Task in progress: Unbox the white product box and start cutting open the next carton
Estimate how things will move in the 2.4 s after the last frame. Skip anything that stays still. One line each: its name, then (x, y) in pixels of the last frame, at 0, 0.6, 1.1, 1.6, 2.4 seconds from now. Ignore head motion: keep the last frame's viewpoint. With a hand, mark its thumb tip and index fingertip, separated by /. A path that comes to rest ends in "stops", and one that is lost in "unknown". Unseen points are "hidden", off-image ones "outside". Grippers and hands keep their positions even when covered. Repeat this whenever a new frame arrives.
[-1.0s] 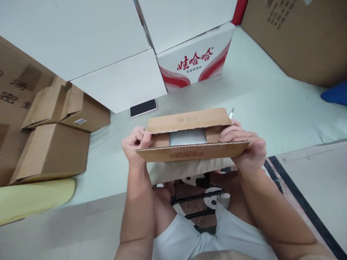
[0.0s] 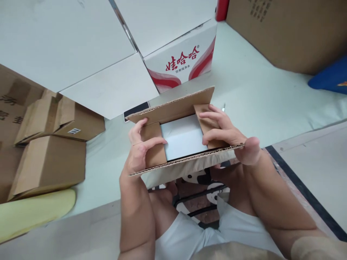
brown printed coconut carton: (182, 134) (190, 133) (196, 136) (189, 138) (176, 143)
white and blue product box: (183, 137) (183, 137) (176, 139) (178, 135) (167, 141)
left hand: (144, 147)/(159, 142) (140, 158)/(148, 145) (141, 156)/(151, 142) unknown
right hand: (253, 148)/(203, 148) (239, 115)/(241, 134) (173, 153)/(153, 140) (172, 150)/(167, 141) (158, 134)/(165, 142)

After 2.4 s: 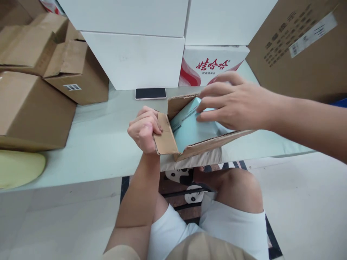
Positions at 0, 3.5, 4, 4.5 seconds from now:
brown printed coconut carton: (203, 130) (201, 120) stops
white and blue product box: (196, 126) (206, 198) (322, 117) (291, 25)
left hand: (149, 120)/(158, 136) (206, 228)/(182, 187) unknown
right hand: (209, 113)/(205, 124) (250, 240)/(228, 189) unknown

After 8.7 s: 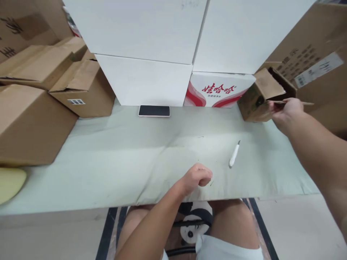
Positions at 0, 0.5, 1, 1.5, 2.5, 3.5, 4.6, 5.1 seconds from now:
plain taped brown carton: (34, 124) (34, 124) (34, 124) (34, 124) (22, 141) (198, 153) (187, 162) (188, 163)
left hand: (211, 178)/(197, 179) (211, 175)/(195, 175) (183, 181)/(170, 180) (148, 177)/(141, 179) (142, 178)/(133, 180) (138, 159)/(133, 177) (159, 161)/(159, 160) (148, 165)/(150, 164)

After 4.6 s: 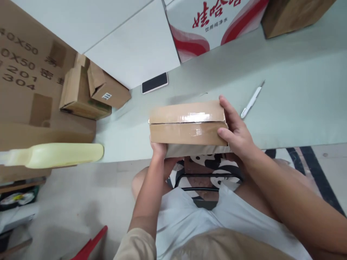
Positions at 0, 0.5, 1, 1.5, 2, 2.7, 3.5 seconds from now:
plain taped brown carton: (187, 124) (189, 125) (188, 120) (191, 123) (188, 124) (179, 126) (183, 121)
white utility knife: (252, 100) (252, 100) (252, 100) (235, 98) (224, 107) (191, 136) (196, 132)
left hand: (156, 128)/(160, 127) (151, 133)/(156, 131) (143, 121)/(149, 128) (156, 129)/(155, 115) (158, 130)/(160, 116) (158, 132)/(161, 118) (156, 127)/(158, 115)
right hand: (214, 132)/(216, 99) (219, 129)/(217, 99) (240, 104)/(239, 91) (239, 108)/(231, 101) unknown

